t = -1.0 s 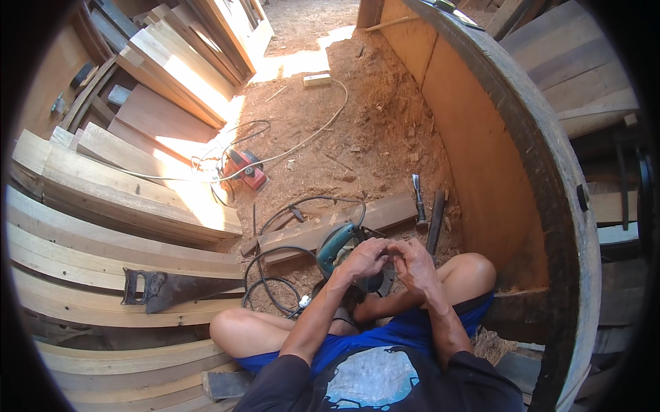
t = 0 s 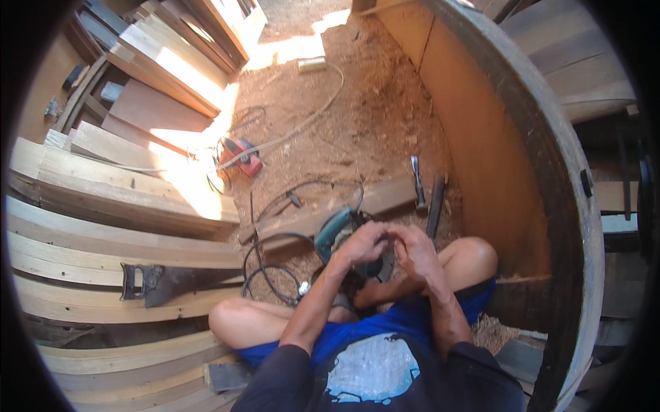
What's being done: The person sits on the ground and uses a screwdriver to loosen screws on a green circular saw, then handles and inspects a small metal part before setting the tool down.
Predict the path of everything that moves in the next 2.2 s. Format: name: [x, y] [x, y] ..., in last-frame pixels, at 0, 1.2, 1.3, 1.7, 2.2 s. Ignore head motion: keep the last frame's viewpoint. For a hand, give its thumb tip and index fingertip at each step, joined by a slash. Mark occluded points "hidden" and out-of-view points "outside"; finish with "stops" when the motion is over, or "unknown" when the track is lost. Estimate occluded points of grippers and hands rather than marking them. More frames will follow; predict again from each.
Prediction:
left hand: [387, 244]/[391, 232] [328, 212]/[322, 219] [337, 225]/[325, 226] stops
right hand: [397, 242]/[394, 233] [362, 232]/[366, 228] [361, 232]/[364, 229] [365, 233]/[363, 229] [371, 235]/[367, 234]

